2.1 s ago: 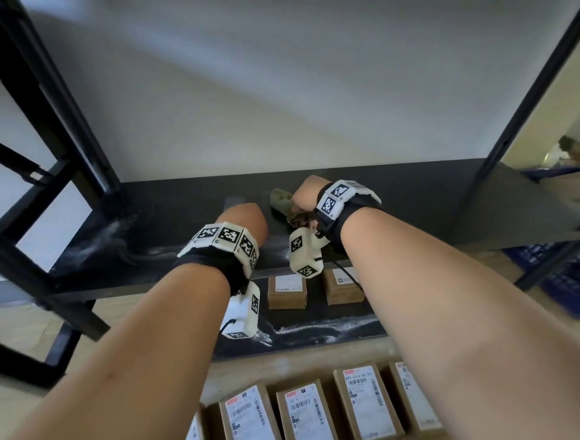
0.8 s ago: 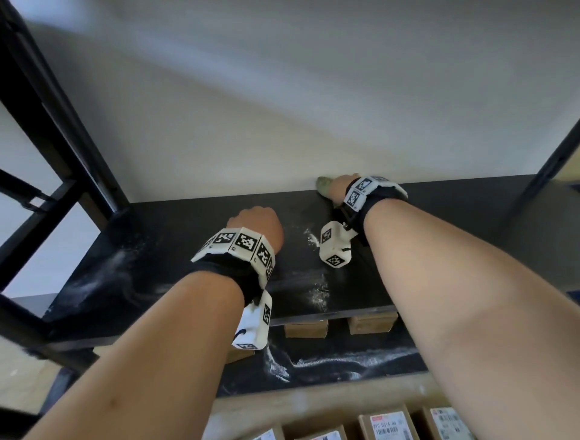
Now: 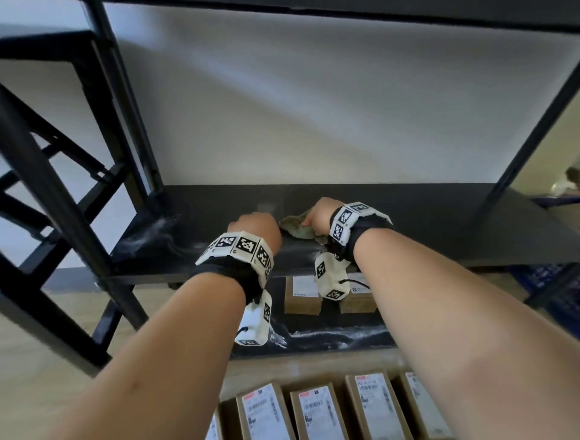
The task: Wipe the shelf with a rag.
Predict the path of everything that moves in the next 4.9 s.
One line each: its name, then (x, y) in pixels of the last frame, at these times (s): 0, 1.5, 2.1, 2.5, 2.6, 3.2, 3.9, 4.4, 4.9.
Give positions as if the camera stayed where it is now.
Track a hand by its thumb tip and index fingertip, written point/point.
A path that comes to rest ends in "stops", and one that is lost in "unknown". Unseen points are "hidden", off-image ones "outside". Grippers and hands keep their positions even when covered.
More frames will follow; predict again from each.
olive green rag: (296, 226) (288, 225) (300, 198) (246, 208) (252, 203) (230, 198) (235, 188) (228, 225) (281, 220)
left hand: (265, 233)/(263, 229) (220, 245)/(220, 235) (222, 228)/(224, 220) (217, 224)/(215, 216) (215, 224)/(215, 215) (217, 215)/(214, 208) (202, 210)/(202, 208) (198, 241)/(194, 236) (192, 256)/(190, 244)
right hand: (283, 227)/(307, 231) (291, 228)/(302, 230) (296, 219)/(303, 210) (248, 210)/(255, 213) (265, 202)/(268, 208) (222, 197)/(242, 209) (237, 184)/(247, 192) (239, 229)/(235, 227) (276, 218)/(293, 234)

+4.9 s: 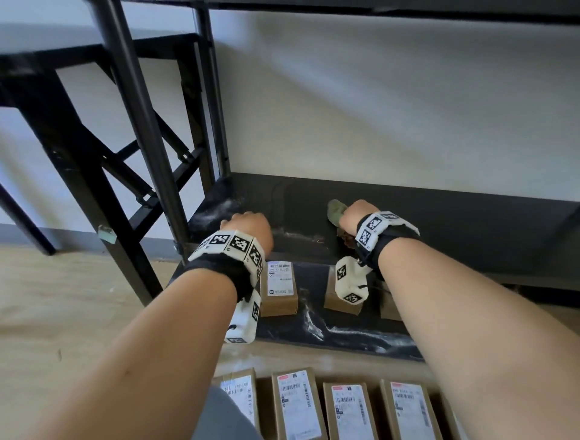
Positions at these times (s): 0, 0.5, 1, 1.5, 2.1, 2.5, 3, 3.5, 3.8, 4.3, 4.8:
olive green rag: (337, 213) (323, 221) (283, 223) (304, 193) (276, 180) (264, 177) (272, 174) (235, 174) (225, 178) (221, 186) (242, 218)
left hand: (256, 234)/(254, 224) (242, 246)/(239, 238) (228, 239)/(231, 222) (224, 221)/(227, 212) (227, 208)/(226, 199) (234, 195)/(231, 194) (226, 198)/(222, 198) (219, 202)/(213, 202) (218, 202)/(209, 201) (220, 209)/(211, 203) (220, 232)/(219, 222)
right hand: (333, 210)/(347, 229) (321, 217)/(336, 235) (288, 223)/(291, 232) (305, 194)/(310, 205) (277, 179)/(287, 190) (264, 179)/(271, 189) (279, 173)/(284, 175) (242, 182)/(241, 179) (235, 175)/(229, 176) (237, 184)/(225, 186) (251, 214)/(245, 213)

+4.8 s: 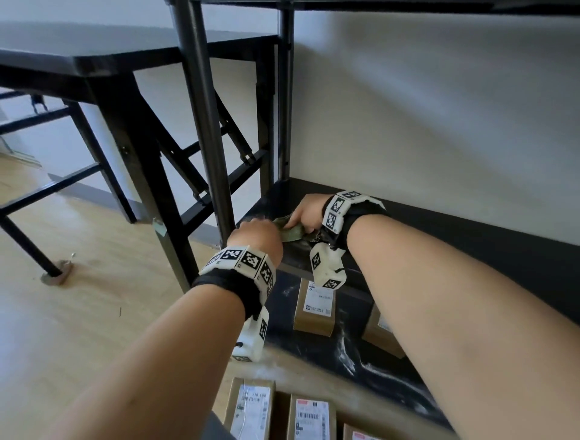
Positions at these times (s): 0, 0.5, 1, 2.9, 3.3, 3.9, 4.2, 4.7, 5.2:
olive green rag: (290, 230) (307, 215) (305, 230) (249, 205) (228, 228) (256, 244) (272, 222) (249, 249) (244, 220)
left hand: (264, 242)/(266, 230) (247, 256)/(254, 236) (235, 266)/(236, 255) (220, 264)/(225, 254) (217, 268)/(220, 254) (217, 271)/(219, 254) (215, 273)/(216, 259) (221, 279)/(222, 260) (218, 274)/(220, 259)
right hand: (299, 227)/(294, 225) (314, 221)/(317, 214) (314, 228)/(322, 236) (257, 203)/(259, 198) (251, 224)/(236, 221) (272, 237)/(264, 235) (285, 230)/(281, 219) (254, 249)/(257, 249) (250, 219)/(252, 210)

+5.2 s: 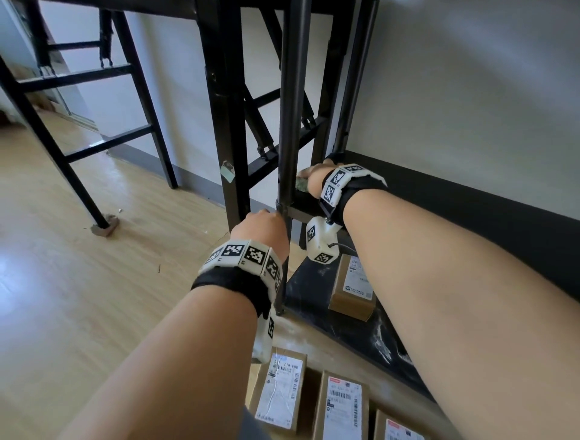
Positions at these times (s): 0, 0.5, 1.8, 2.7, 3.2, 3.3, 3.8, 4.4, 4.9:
olive green rag: (303, 182) (309, 191) (318, 220) (329, 226) (428, 266) (451, 275) (563, 317) outside outside
left hand: (275, 232)/(276, 219) (276, 230)/(273, 219) (277, 237)/(275, 225) (274, 242)/(271, 227) (332, 265)/(337, 240) (365, 269)/(370, 247) (483, 288)/(491, 260) (513, 299)/(519, 270) outside
right hand: (311, 181)/(311, 174) (315, 193)/(308, 190) (330, 216)/(329, 208) (339, 239)/(338, 229) (434, 285)/(448, 261) (464, 296)/(476, 273) (579, 331)/(573, 327) outside outside

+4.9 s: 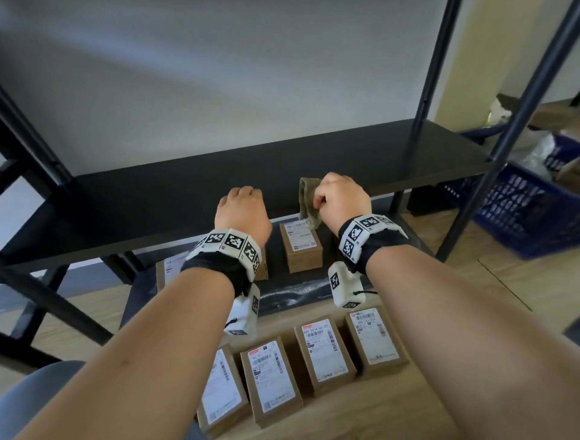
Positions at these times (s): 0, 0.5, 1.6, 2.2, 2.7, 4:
olive green rag: (308, 200) (373, 188) (444, 160) (471, 155) (379, 166) (18, 236)
left hand: (256, 211)/(257, 190) (293, 201)/(294, 181) (376, 179)/(379, 163) (394, 173)/(397, 158) (326, 180)/(329, 160) (13, 317)/(16, 293)
right hand: (322, 201)/(316, 207) (383, 190)/(383, 189) (457, 163)/(458, 159) (487, 161)/(490, 154) (393, 156)/(400, 153) (42, 224)/(41, 216)

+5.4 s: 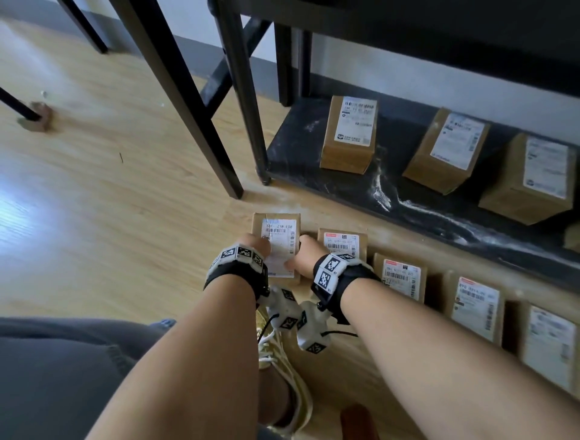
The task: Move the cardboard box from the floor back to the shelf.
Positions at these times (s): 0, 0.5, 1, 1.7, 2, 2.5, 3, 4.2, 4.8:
cardboard box with blue-marked white label: (277, 245) (289, 209) (228, 59) outside outside outside stops
cardboard box with red-marked white label: (343, 247) (343, 247) (343, 247) (343, 247) (343, 247) (343, 247) (343, 247) (372, 224) outside
left hand: (266, 247)/(263, 256) (267, 204)/(252, 202) (173, 47)/(150, 75) outside outside outside (367, 136)/(373, 114) (358, 240)/(349, 226) outside
right hand: (288, 265)/(293, 258) (306, 229)/(321, 199) (279, 82)/(298, 17) outside outside outside (467, 154)/(460, 145) (390, 252)/(410, 237) outside

